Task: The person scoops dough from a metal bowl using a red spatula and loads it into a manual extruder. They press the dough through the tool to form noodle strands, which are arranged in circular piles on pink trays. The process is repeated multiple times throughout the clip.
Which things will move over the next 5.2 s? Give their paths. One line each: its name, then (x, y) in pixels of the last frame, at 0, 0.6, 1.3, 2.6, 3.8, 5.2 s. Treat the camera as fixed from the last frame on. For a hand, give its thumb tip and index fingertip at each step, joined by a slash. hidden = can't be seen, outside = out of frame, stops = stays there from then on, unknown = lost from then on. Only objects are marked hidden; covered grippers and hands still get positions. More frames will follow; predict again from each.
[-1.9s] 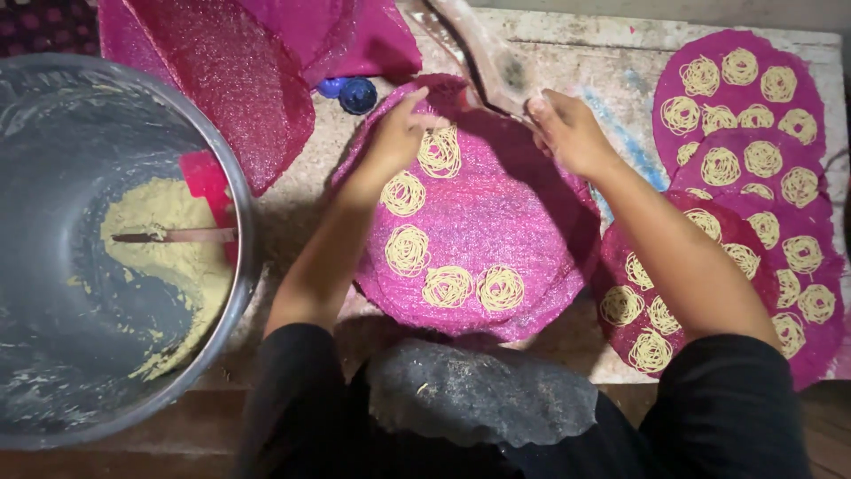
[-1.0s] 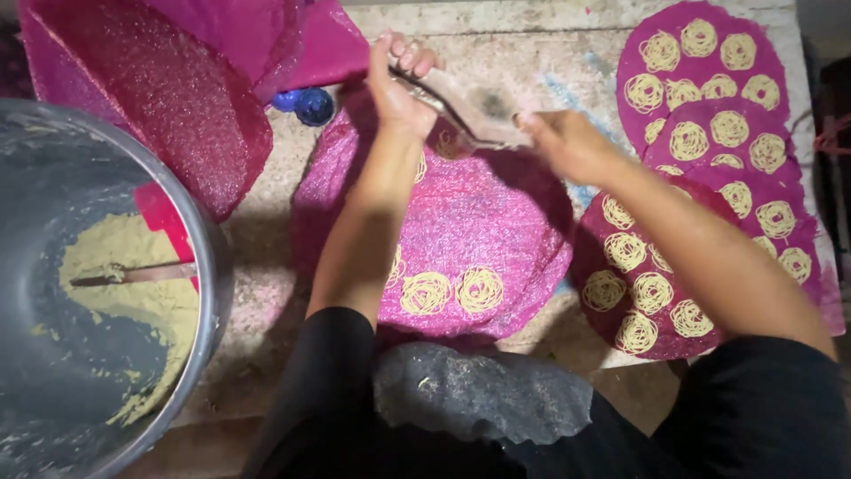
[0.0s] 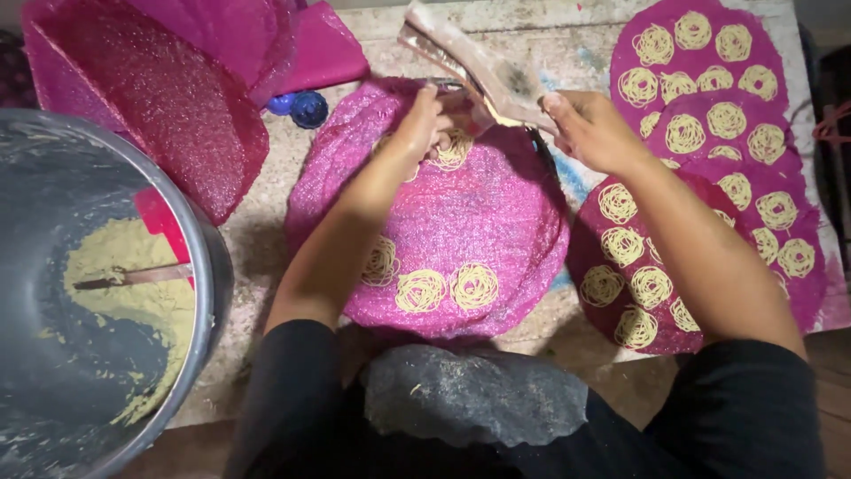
wooden hand-press dough extruder: (503, 88) (576, 119) (652, 203) (415, 368) (21, 360) outside
narrow brown wooden dough knife: (136, 277) (136, 277) (136, 277) (136, 277) (136, 277) outside
left hand: (435, 73)/(462, 90) (424, 131)/(433, 75) (403, 114)/(409, 120) (450, 396)/(470, 334) (64, 389)/(70, 372) outside
right hand: (546, 96)/(546, 128) (616, 151)/(570, 176) (667, 257)/(620, 249) (494, 399)/(499, 354) (61, 262)/outside (68, 333)/(56, 325)

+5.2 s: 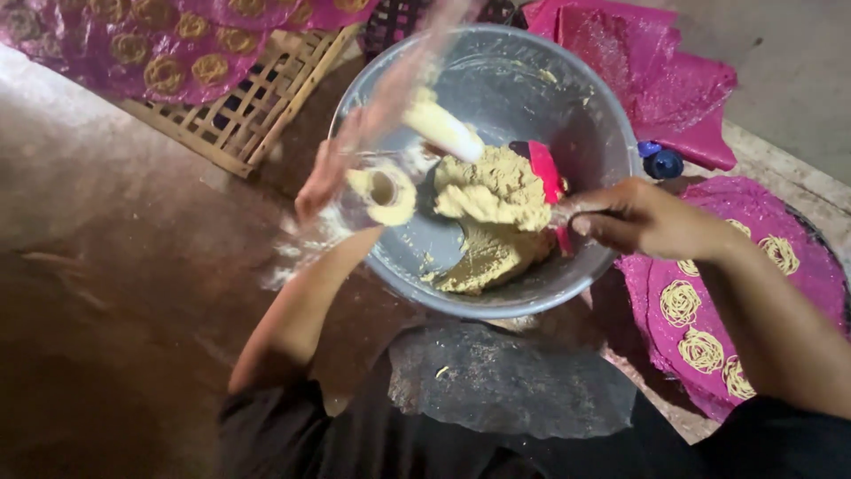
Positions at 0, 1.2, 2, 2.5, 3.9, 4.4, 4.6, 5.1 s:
wooden hand-press dough extruder: (383, 173) (403, 138) (422, 167) (395, 150) (658, 376) outside outside (811, 329)
narrow brown wooden dough knife: (539, 213) (435, 194) (406, 145) (469, 164) (509, 222) stops
left hand: (389, 181)/(375, 151) (414, 165)/(404, 125) (437, 181)/(417, 129) (417, 169)/(396, 129) (665, 388)/(674, 347) outside (823, 256)/outside (739, 219)/(762, 241)
right hand: (568, 226)/(541, 213) (475, 229)/(463, 203) (493, 224)/(458, 166) (519, 214)/(504, 183) (674, 404)/(727, 393) outside/(823, 434) outside/(831, 430) outside/(817, 402)

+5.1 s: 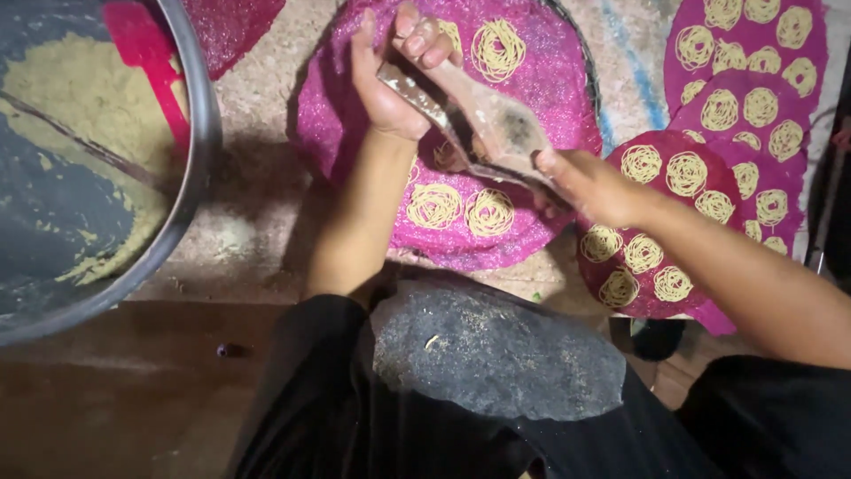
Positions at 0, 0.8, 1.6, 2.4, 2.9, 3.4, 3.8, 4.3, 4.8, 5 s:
wooden hand-press dough extruder: (499, 130) (514, 97) (572, 92) (546, 62) (560, 52) (592, 37) (644, 107) (659, 162) (665, 166) (664, 169)
left hand: (364, 15)/(400, 37) outside (454, 117)/(445, 78) outside outside (473, 87)/(481, 44) (485, 145)/(482, 141) (467, 116)/(465, 117) (447, 124)/(453, 114) (456, 128)/(450, 116)
right hand: (549, 152)/(548, 198) (559, 128)/(554, 157) (617, 128)/(578, 163) (591, 81)/(585, 125) (604, 78)/(596, 118) (627, 71)/(595, 108) (664, 164)/(604, 161) (676, 214)/(622, 195) (670, 221)/(623, 197) (669, 222)/(624, 198)

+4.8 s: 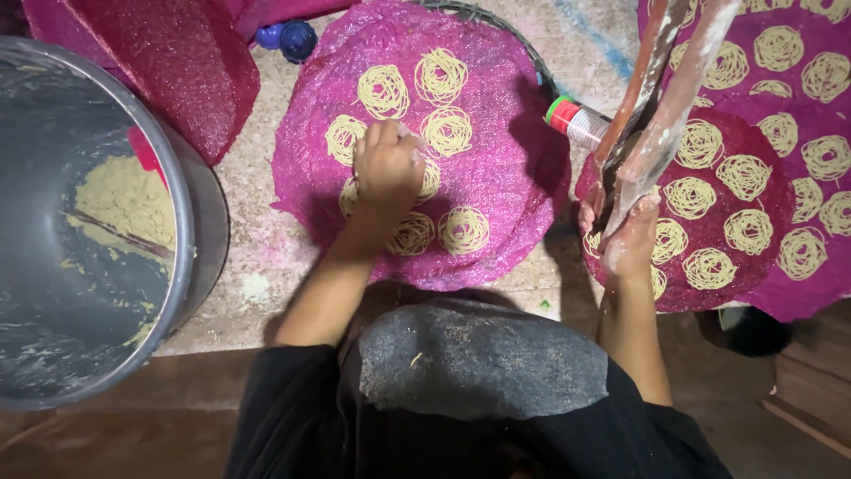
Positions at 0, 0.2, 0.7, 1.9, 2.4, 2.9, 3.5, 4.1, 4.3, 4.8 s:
wooden hand-press dough extruder: (641, 144) (643, 146) (648, 153) (221, 236) outside outside outside outside outside outside
left hand: (413, 153)/(417, 142) (424, 154)/(416, 144) (432, 140)/(429, 137) (25, 258)/(24, 196) unknown
right hand: (655, 202)/(609, 184) (657, 203)/(613, 185) (664, 208)/(618, 194) (317, 226)/(328, 228) outside/(25, 115) outside outside (17, 375)/outside (29, 366)/outside outside

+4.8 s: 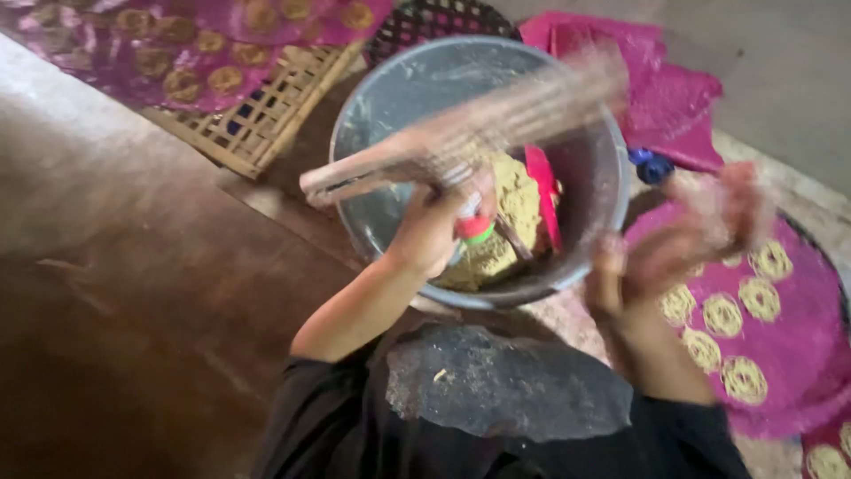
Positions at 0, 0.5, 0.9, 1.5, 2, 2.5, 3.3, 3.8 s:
wooden hand-press dough extruder: (452, 144) (505, 309) (503, 308) (455, 238) (452, 249) (388, 223) stops
narrow brown wooden dough knife: (509, 236) (509, 236) (509, 236) hidden hidden (491, 204) (514, 143) hidden
left hand: (480, 177)/(489, 184) (501, 317)/(515, 284) (452, 286)/(473, 260) (455, 273)/(461, 261) (452, 281)/(457, 270) (420, 222)/(384, 186) (425, 227)/(391, 192) (420, 224)/(383, 187)
right hand: (595, 225)/(660, 175) (562, 307)/(545, 265) (588, 303)/(543, 311) (576, 217)/(564, 199) (571, 249)/(540, 236) (508, 237)/(512, 227) (557, 151)/(557, 147) unknown

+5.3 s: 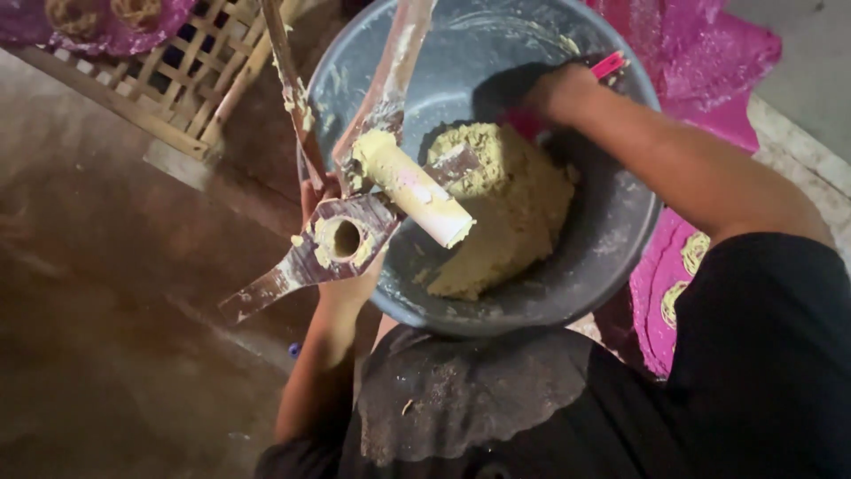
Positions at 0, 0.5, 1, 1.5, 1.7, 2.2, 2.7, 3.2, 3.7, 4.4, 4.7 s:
wooden hand-press dough extruder: (352, 224) (343, 205) (350, 205) (349, 210) (344, 214) (336, 213) (335, 201) (351, 182) (352, 180) (350, 168) (421, 204)
narrow brown wooden dough knife: (293, 93) (284, 96) (302, 106) (306, 138) (302, 142) (290, 124) (292, 110) (318, 90) (319, 93) (325, 93) (488, 185)
red plastic spatula: (558, 100) (503, 244) (545, 127) (514, 269) (519, 242) (624, 180) (514, 250) (528, 256) (503, 277) (604, 233) (654, 280)
lump of yellow dough: (503, 206) (494, 214) (492, 227) (494, 228) (489, 245) (488, 237) (471, 240) (478, 243) (482, 242) (482, 255) (482, 255)
left hand: (389, 217)/(359, 189) (379, 202)/(358, 176) (387, 203)/(376, 183) (388, 207)/(368, 184) (384, 212)/(360, 189) (375, 209)/(358, 185) (373, 200)/(348, 172) (387, 194)/(372, 170) (388, 188)/(378, 165) (381, 184)/(378, 164) (426, 243)/(444, 208)
right hand: (528, 117)/(528, 114) (509, 255)/(488, 231) (537, 145)/(523, 132) (531, 269)/(487, 261) (540, 275)/(493, 254) (601, 204)/(621, 191) (531, 270)/(516, 243) (543, 255)/(521, 248) (493, 265)/(494, 252) (604, 226)/(596, 222) (496, 184)/(480, 155)

